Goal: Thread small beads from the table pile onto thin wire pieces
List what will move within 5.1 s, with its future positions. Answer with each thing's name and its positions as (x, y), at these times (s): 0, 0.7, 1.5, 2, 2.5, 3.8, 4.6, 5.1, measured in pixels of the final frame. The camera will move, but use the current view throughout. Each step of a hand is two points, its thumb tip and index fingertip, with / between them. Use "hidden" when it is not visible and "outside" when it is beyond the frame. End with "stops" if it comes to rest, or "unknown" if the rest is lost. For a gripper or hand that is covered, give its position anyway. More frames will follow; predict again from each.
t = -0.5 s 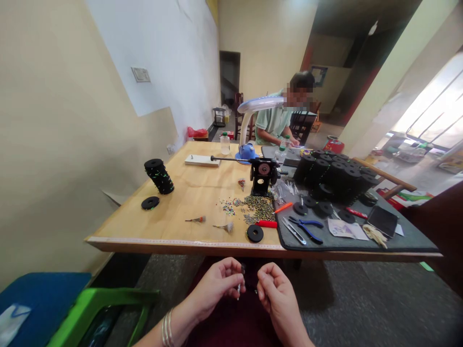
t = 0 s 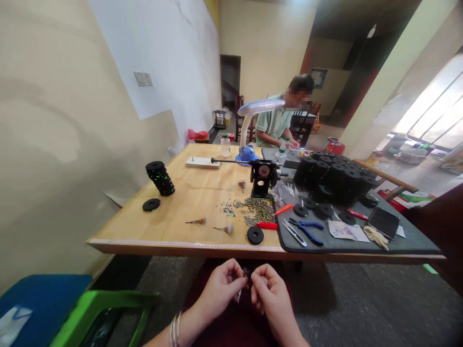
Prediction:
left hand: (251, 278)/(241, 280) (252, 276)/(244, 278) (252, 282)/(246, 277) (254, 283)/(247, 281) (251, 278)/(243, 280) (246, 269)/(241, 272) (246, 271)/(242, 273) (246, 274)/(243, 276)
right hand: (252, 271)/(255, 280) (249, 272)/(254, 281) (251, 272)/(255, 280) (250, 271)/(254, 280) (254, 269)/(255, 278) (248, 275)/(252, 286) (243, 280)/(248, 290) (246, 275)/(250, 287)

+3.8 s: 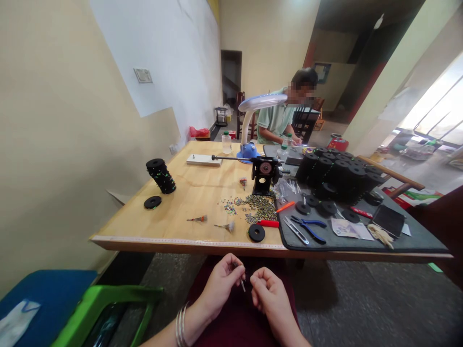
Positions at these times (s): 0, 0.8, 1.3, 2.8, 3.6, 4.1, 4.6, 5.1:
white-handled wire bundle with dark beads: (242, 282) (244, 280) (244, 281) hidden hidden (232, 287) (230, 279) (231, 275)
left hand: (248, 267)/(242, 270) (248, 269)/(243, 271) (247, 272)/(244, 274) (250, 280)/(250, 283) (241, 260)/(243, 264) (251, 283)/(253, 280) (249, 266)/(245, 272) (251, 273)/(247, 279)
right hand: (249, 273)/(253, 284) (244, 278)/(249, 288) (248, 273)/(251, 284) (253, 271)/(255, 279) (256, 289)/(258, 291) (254, 280)/(259, 286) stops

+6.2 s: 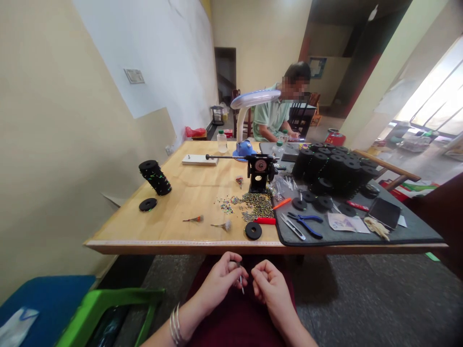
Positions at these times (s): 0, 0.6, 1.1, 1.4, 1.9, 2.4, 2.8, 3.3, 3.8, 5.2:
white-handled wire bundle with dark beads: (240, 277) (243, 284) (238, 283) (244, 288) (240, 282) (240, 284) (240, 284) (238, 282) (239, 284) hidden
left hand: (245, 268)/(242, 261) (252, 275)/(241, 275) (249, 279)/(241, 278) (252, 276)/(247, 274) (249, 272)/(245, 273) (249, 272)/(245, 273) (250, 273)/(245, 275) (251, 277)/(246, 279) (249, 282)/(246, 280) (233, 260)/(235, 263)
right hand: (252, 267)/(256, 276) (248, 269)/(252, 278) (246, 272)/(251, 280) (248, 269)/(253, 278) (247, 275)/(252, 285) (246, 281)/(250, 288) (246, 278)/(250, 286) (247, 270)/(250, 278) (254, 266)/(257, 277) (253, 282)/(256, 286)

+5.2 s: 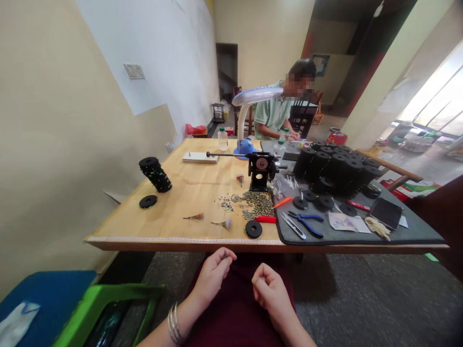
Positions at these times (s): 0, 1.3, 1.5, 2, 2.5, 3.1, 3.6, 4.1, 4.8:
wire bundle with pale grey beads: (224, 224) (224, 224) (224, 224) (224, 224) (226, 223) (242, 261) (245, 268) (242, 268) (237, 261)
left hand: (234, 258)/(235, 261) (245, 274)/(241, 280) (239, 263)/(235, 269) (207, 201)/(214, 196) (219, 227)/(230, 219) (249, 268)/(247, 262) (254, 276)/(254, 273) (254, 277)/(250, 275) (250, 265)/(244, 269)
right hand: (253, 280)/(256, 284) (247, 277)/(246, 284) (252, 272)/(254, 282) (259, 263)/(261, 272) (261, 261)/(260, 271) (260, 261)/(258, 271) (255, 262)/(255, 272) (254, 264)/(254, 273) (252, 269)/(254, 279)

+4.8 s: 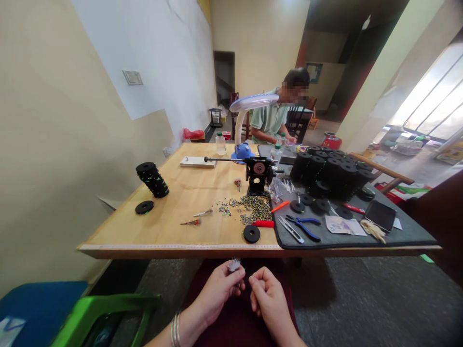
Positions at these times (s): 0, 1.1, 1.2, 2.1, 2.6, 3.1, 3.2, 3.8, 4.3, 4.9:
wire bundle with pale grey beads: (235, 267) (235, 267) (235, 267) (239, 273) (241, 277) (240, 275) (240, 276) (234, 278) (225, 276) (225, 255)
left hand: (248, 271)/(242, 274) (248, 268)/(242, 274) (248, 269)/(242, 274) (248, 274)/(243, 281) (252, 279)/(244, 286) (251, 278)/(244, 284) (250, 278)/(244, 283) (246, 280)/(245, 286) (241, 285)/(234, 290) (242, 260)/(234, 265)
right hand: (250, 274)/(252, 285) (250, 273)/(253, 284) (249, 273)/(252, 285) (250, 269)/(251, 279) (251, 269)/(252, 278) (255, 266)/(256, 276) (256, 267)/(257, 276) (245, 275)/(248, 281) (245, 286)/(243, 296) (249, 275)/(246, 287)

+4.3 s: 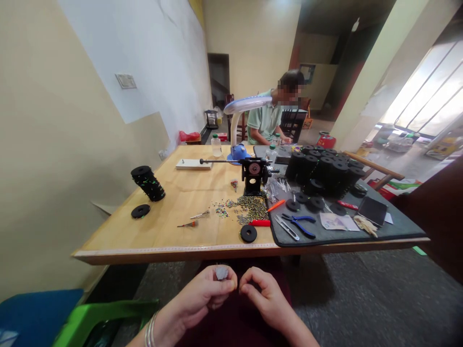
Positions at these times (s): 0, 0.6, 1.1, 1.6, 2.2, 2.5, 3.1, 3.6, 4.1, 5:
wire bundle with pale grey beads: (221, 275) (221, 253) (227, 249) (218, 227) stops
silver thread snips: (287, 228) (287, 228) (287, 228) (287, 228) (287, 228) (287, 228) (285, 225) (282, 231) (294, 224) (322, 266)
left hand: (237, 283)/(231, 288) (237, 258)/(230, 264) (246, 252)/(239, 260) (216, 231)/(219, 229) (254, 258)/(253, 265) (251, 258)/(245, 267) (250, 265)/(242, 275) (249, 267)/(243, 277) stops
right hand: (242, 285)/(241, 294) (246, 274)/(243, 285) (249, 269)/(244, 275) (258, 263)/(259, 271) (251, 269)/(252, 278) (264, 262)/(261, 264) (292, 224)/(289, 226) (288, 237)/(286, 235) (294, 231)/(296, 227) (325, 272)/(315, 256)

